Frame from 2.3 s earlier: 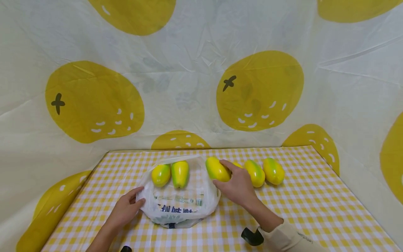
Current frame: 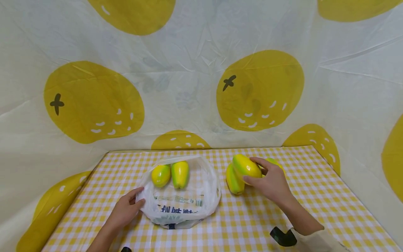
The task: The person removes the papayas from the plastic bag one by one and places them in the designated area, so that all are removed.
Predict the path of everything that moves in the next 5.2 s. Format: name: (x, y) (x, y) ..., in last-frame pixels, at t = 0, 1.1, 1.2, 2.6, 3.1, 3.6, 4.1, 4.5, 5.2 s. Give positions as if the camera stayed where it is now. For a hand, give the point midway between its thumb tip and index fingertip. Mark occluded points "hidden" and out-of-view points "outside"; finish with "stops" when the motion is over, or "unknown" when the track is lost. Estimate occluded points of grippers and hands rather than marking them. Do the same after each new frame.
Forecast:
yellow-green papaya: (247, 168) (261, 171) (264, 171) (291, 175) (296, 180) (298, 184) (297, 189) (296, 191) (294, 196)
right hand: (251, 168) (267, 170) (269, 170) (298, 175) (304, 180) (306, 184) (304, 188) (303, 191) (300, 194)

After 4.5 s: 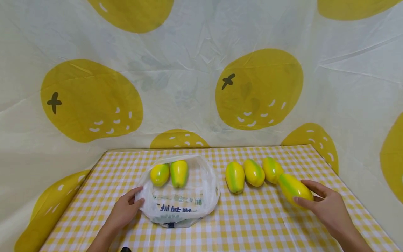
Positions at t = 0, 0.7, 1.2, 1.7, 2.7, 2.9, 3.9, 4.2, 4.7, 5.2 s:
yellow-green papaya: (295, 190) (293, 195) (289, 198) (288, 200) (288, 204) stops
right hand: (302, 190) (299, 193) (295, 195) (292, 196) (290, 193) (292, 188) (258, 172) (252, 174) (244, 176) (240, 178)

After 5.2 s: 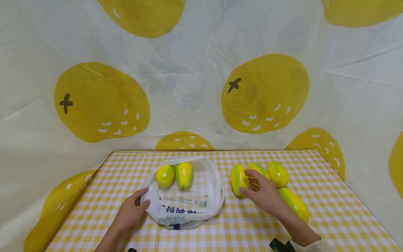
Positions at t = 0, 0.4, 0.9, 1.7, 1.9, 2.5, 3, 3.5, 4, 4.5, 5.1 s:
yellow-green papaya: (184, 175) (184, 175) (184, 175) (184, 175) (184, 175) (184, 175) (183, 174) (182, 173) (185, 175) (192, 177) (205, 180)
right hand: (245, 181) (243, 180) (237, 176) (209, 177) (204, 177) (193, 174) (187, 169) (184, 169) (189, 172) (197, 173) (211, 176)

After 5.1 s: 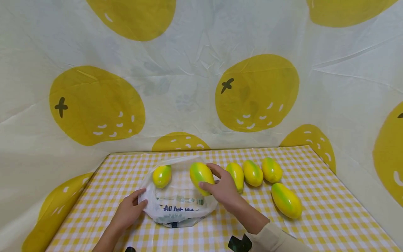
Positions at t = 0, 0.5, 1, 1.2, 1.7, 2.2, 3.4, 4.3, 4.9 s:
yellow-green papaya: (201, 178) (209, 180) (216, 180) (219, 181) (226, 183) (235, 185) (246, 186) (254, 188) (257, 190)
right hand: (207, 174) (214, 176) (222, 177) (224, 178) (231, 179) (240, 179) (252, 182) (260, 184) (263, 186)

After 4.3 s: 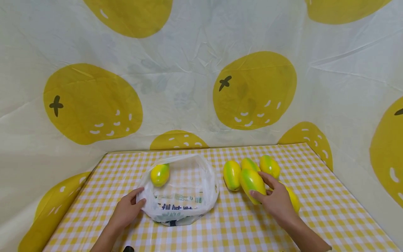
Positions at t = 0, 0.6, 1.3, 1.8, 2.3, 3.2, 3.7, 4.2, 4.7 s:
yellow-green papaya: (253, 186) (255, 188) (257, 196) (256, 199) stops
right hand: (258, 182) (261, 184) (261, 191) (262, 193) (260, 194) (259, 192) (246, 181) (219, 176) (193, 177)

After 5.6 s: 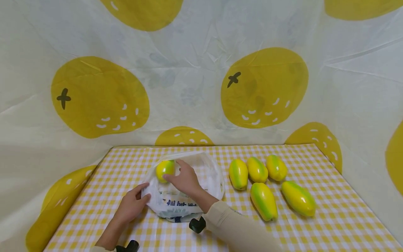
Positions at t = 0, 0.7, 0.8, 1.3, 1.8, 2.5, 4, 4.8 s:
yellow-green papaya: (166, 171) (165, 170) (165, 170) (163, 169) (168, 171) (177, 176) (213, 186) (230, 191)
right hand: (173, 169) (166, 168) (166, 168) (164, 169) (169, 171) (178, 175) (215, 186) (232, 191)

